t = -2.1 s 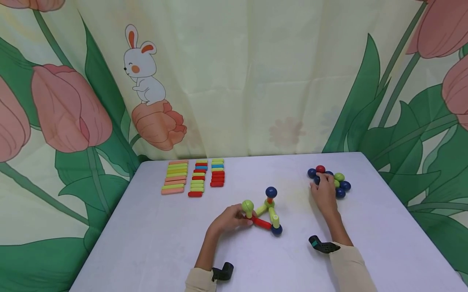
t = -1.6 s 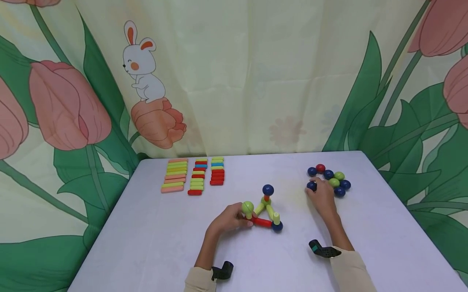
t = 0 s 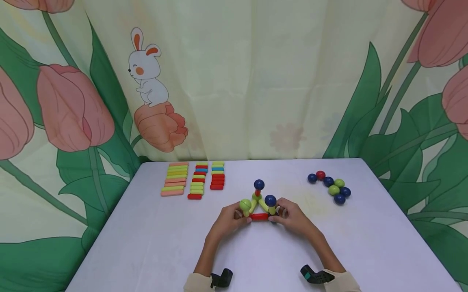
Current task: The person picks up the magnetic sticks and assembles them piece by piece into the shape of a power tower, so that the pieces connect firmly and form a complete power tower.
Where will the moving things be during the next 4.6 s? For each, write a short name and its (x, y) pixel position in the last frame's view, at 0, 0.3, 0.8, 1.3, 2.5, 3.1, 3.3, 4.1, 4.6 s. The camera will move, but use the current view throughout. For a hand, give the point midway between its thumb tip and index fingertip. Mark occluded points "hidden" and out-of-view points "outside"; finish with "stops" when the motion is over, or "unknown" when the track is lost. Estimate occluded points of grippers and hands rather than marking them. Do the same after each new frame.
long pink stick: (173, 193) (173, 193) (176, 192) (175, 193) (248, 196) (251, 198) (251, 198) (256, 197) (264, 194)
left hand: (252, 217) (244, 212) (184, 193) (174, 195) (247, 200) (251, 201) (252, 200) (198, 184) (173, 190)
right hand: (273, 216) (274, 219) (279, 211) (268, 195) (261, 195) (260, 195) (259, 198) (266, 195) (275, 198)

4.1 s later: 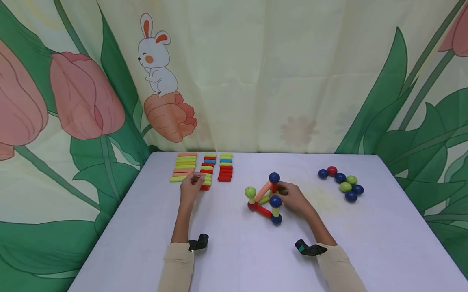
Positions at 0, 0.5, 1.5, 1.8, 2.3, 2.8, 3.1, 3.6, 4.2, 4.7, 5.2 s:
dark blue magnetic ball: (276, 201) (277, 201) (271, 200) (265, 196) (258, 194) (259, 197) (263, 200) (262, 199) (262, 198) (257, 194) (248, 194)
long pink stick: (263, 191) (272, 189) (274, 189) (272, 187) (271, 189) (271, 190) (270, 189) (271, 189) (271, 189) (272, 190) (268, 197)
long yellow-green stick: (178, 179) (183, 179) (181, 184) (189, 173) (241, 184) (254, 190) (257, 189) stops
left hand: (206, 177) (181, 181) (179, 186) (191, 176) (244, 187) (257, 195) (260, 195) (260, 193) (257, 196) (261, 202) (232, 185)
right hand: (274, 190) (284, 193) (286, 200) (285, 202) (279, 204) (278, 204) (278, 204) (278, 205) (278, 204) (276, 205) (276, 219)

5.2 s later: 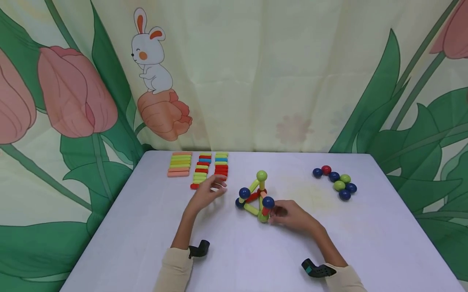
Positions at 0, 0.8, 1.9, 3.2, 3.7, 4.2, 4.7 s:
dark blue magnetic ball: (244, 193) (245, 193) (245, 194) (248, 187) (248, 186) (248, 182) (249, 180)
long pink stick: (264, 196) hidden (265, 209) (260, 210) stops
long yellow-green stick: (253, 187) (253, 187) (257, 195) (259, 195) stops
long pink stick: (178, 174) (180, 174) (193, 174) (240, 197) (240, 193) (243, 191) (245, 190)
left hand: (228, 185) (179, 176) (195, 179) (247, 201) (248, 197) (251, 196) (254, 197)
right hand: (271, 218) (263, 187) (269, 206) (267, 210) stops

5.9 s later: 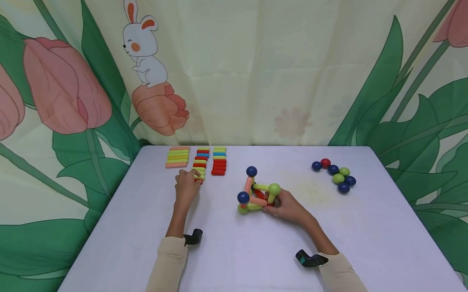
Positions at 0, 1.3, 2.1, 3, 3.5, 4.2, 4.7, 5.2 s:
short red stick: (200, 182) (243, 182) (248, 182) stops
short yellow-green stick: (200, 178) (200, 178) (200, 178) (197, 179) (217, 178) (248, 184) (253, 190) (258, 195)
left hand: (203, 180) (247, 183) (249, 180) (201, 181) (220, 179) (251, 182) (256, 189) (263, 195)
right hand: (266, 204) (267, 203) (267, 205) (268, 204) (267, 204) (273, 197) stops

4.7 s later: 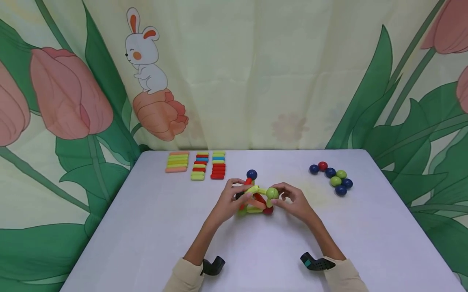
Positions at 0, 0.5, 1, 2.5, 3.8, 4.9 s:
dark blue magnetic ball: (252, 174) (252, 174) (252, 175) (243, 184) stops
short red stick: (249, 182) (247, 184) (248, 184) (250, 194) stops
short yellow-green stick: (252, 191) (256, 197) (256, 196) (265, 194) stops
short red stick: (217, 177) (217, 177) (217, 177) (238, 170) (257, 183) (257, 185)
left hand: (255, 191) (261, 197) (249, 183) (240, 173) (261, 185) (205, 176)
right hand: (274, 196) (273, 196) (269, 202) (273, 198) (275, 184) (270, 202)

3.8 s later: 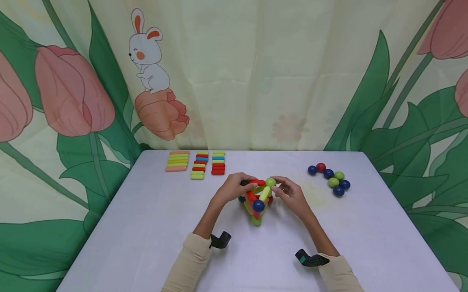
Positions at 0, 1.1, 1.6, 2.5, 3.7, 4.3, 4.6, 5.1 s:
magnetic stick-and-ball tower: (257, 200) (256, 201) (256, 201) (259, 199) (259, 197) (260, 194) (261, 191) (262, 189)
dark blue magnetic ball: (244, 183) (242, 184) (243, 184) (251, 177) (251, 178) (254, 175) (257, 172) (260, 170)
short red stick: (252, 196) (249, 195) (249, 196) (249, 189) (250, 189) (251, 185) (253, 182) (255, 180)
short red stick: (257, 182) (256, 184) (257, 186) (262, 184) (262, 184) (265, 182) (268, 181) (269, 179)
short yellow-green stick: (197, 177) (198, 176) (199, 177) (228, 173) (251, 168) (255, 166) (259, 163) (262, 161)
short red stick: (218, 173) (218, 173) (218, 173) hidden (218, 171) (218, 176) (229, 177) (246, 177)
left hand: (260, 184) (205, 175) (202, 176) (230, 172) (227, 171) (224, 179) (236, 176) (251, 174)
right hand: (274, 184) (269, 202) (269, 203) (269, 206) (269, 206) (270, 205) stops

